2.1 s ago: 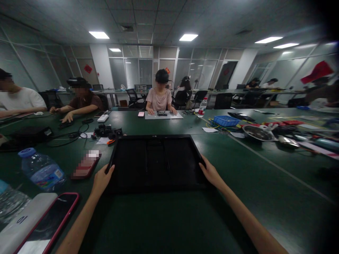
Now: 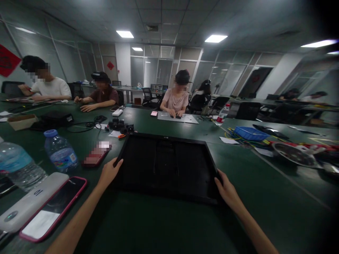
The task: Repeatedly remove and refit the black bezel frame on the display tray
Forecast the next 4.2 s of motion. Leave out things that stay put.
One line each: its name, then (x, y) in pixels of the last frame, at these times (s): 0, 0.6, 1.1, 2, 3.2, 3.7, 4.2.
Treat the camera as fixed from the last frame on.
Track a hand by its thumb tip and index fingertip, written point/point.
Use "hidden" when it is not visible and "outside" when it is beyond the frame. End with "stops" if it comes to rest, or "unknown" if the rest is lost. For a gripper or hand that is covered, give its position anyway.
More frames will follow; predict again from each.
right hand: (215, 176)/(214, 169) (215, 175)/(214, 168) (216, 175)/(213, 167) (216, 176)/(215, 168) outside (190, 130)/(186, 129) (188, 140)/(186, 138)

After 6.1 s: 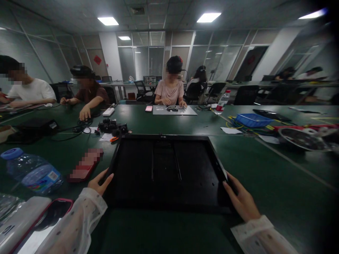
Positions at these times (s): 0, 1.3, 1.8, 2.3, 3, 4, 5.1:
black rectangular bezel frame: (165, 169) (163, 160) stops
black plastic display tray: (165, 171) (163, 161) stops
left hand: (111, 174)/(109, 169) (119, 164)/(117, 159) (117, 167)/(115, 162) unknown
right hand: (224, 183)/(223, 171) (219, 171)/(218, 164) (219, 172)/(219, 164) (220, 170)/(217, 162) (221, 172)/(219, 162) (221, 172)/(219, 163) (215, 167)/(214, 161)

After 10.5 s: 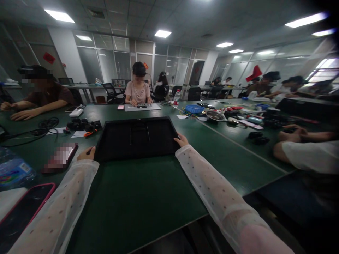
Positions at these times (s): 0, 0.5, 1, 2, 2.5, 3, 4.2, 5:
black rectangular bezel frame: (138, 138) (187, 128) (216, 131) (143, 128) (137, 126) (138, 128) (136, 131) (138, 128)
black plastic display tray: (138, 139) (187, 129) (217, 133) (211, 132) stops
left hand: (95, 147)/(93, 148) (94, 149)/(94, 149) (95, 149)/(94, 149) (97, 146)/(91, 142) (91, 147)/(92, 146) (97, 150)/(95, 147) (95, 148)/(90, 141) (95, 147)/(90, 139)
right hand: (173, 138)/(173, 131) (206, 143)/(216, 140) (214, 143)/(228, 134) (183, 134)/(188, 124) (178, 132)/(182, 124) (177, 134)/(179, 131) (175, 136)/(176, 131) (178, 134)/(180, 129)

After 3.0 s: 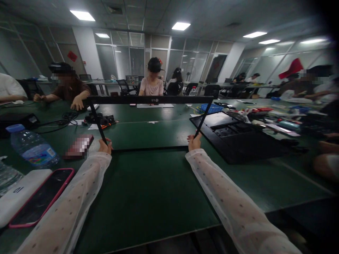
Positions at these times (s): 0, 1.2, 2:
left hand: (111, 143)/(109, 140) (108, 141)/(104, 135) (109, 140)/(104, 132)

